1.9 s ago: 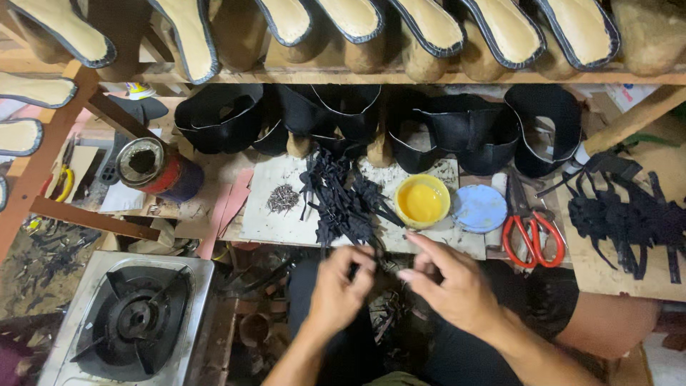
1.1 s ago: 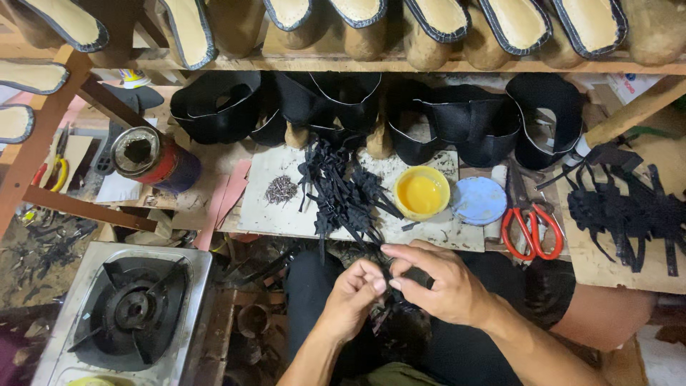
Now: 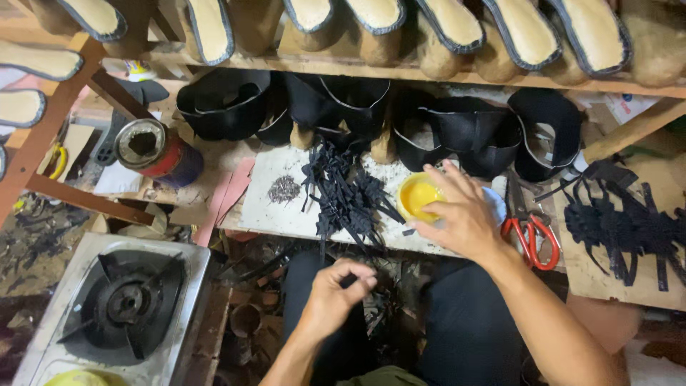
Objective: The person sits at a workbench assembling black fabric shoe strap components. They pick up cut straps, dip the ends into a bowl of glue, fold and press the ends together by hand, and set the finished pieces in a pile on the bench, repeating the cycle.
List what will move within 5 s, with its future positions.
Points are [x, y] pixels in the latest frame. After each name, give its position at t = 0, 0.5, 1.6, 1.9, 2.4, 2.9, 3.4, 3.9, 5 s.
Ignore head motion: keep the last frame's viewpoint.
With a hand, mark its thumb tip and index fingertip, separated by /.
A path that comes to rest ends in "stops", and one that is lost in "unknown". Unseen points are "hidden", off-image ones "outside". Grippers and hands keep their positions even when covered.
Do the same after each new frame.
black fabric flower strap: [373, 302] [375, 315] [375, 325] [387, 288] [385, 270] [365, 251] [371, 250] [366, 247] [413, 284]
left hand: [371, 280]/[371, 275] [372, 279]/[376, 265] [372, 291]/[376, 267] [369, 273]/[366, 251] [389, 304]/[387, 305] [371, 275]/[368, 281] [375, 265]/[371, 272] [371, 264]/[373, 266] [408, 315]/[404, 320]
right hand: [417, 229]/[429, 215] [398, 285]/[384, 263] [405, 275]/[390, 252] [383, 294]/[387, 237] [389, 272]/[394, 217] [415, 233]/[430, 223] [406, 301]/[382, 282] [407, 306]/[385, 294] [426, 293]/[437, 255]

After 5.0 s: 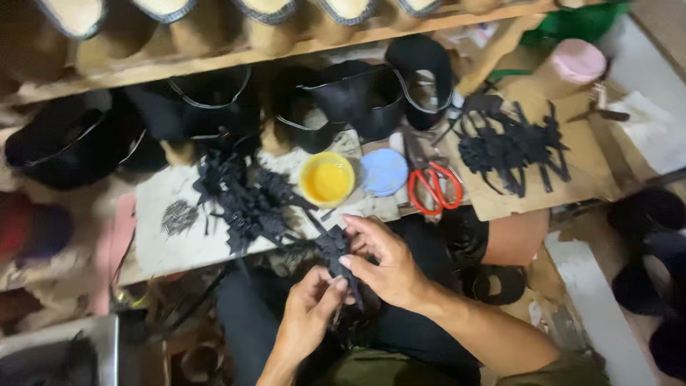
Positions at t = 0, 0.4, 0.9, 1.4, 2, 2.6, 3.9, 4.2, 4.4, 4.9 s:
black fabric flower strap: [336, 253] [527, 131] hidden hidden hidden hidden hidden hidden hidden hidden
black fabric flower strap: hidden hidden hidden [206, 172] [228, 198] [318, 275] [319, 297] [320, 297] [311, 299] [308, 299]
left hand: [342, 283]/[340, 289] [308, 292]/[310, 288] [274, 248]/[274, 250] [204, 169]/[186, 168] [207, 186]/[198, 167] [309, 273]/[305, 253] [317, 273]/[316, 267] [312, 269]/[310, 262] [303, 270]/[302, 257] [302, 269]/[300, 254]
right hand: [347, 257]/[347, 218] [528, 139]/[564, 104] [503, 146]/[522, 118] [437, 185]/[445, 151] [386, 219]/[387, 177] [329, 249]/[319, 206] [314, 245]/[296, 212] [318, 205]/[318, 170] [318, 196]/[320, 166] [327, 225]/[322, 210]

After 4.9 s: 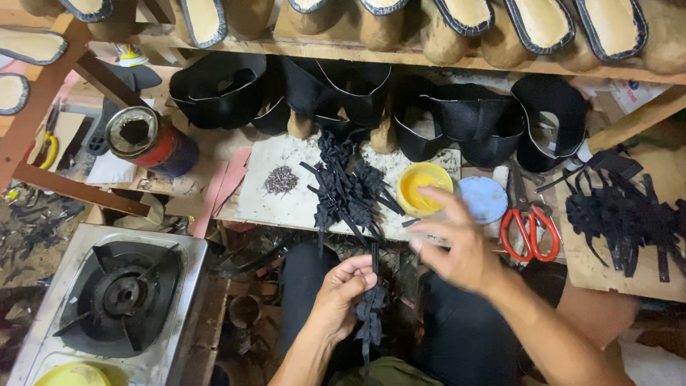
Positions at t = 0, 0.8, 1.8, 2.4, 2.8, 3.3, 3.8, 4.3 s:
black fabric flower strap: [371, 309] [372, 324] [387, 273] [375, 249] [372, 243] [377, 242] [380, 243] [376, 238]
left hand: [373, 278]/[375, 263] [379, 297]/[389, 267] [391, 301]/[393, 300] [378, 277]/[376, 286] [375, 264]/[372, 275] [377, 261]/[379, 266] stops
right hand: [416, 247]/[416, 231] [410, 268]/[392, 253] [393, 272]/[400, 213] [413, 229]/[420, 194] [419, 269]/[416, 262] [414, 298]/[392, 290] [412, 294]/[389, 281] [420, 286]/[407, 276]

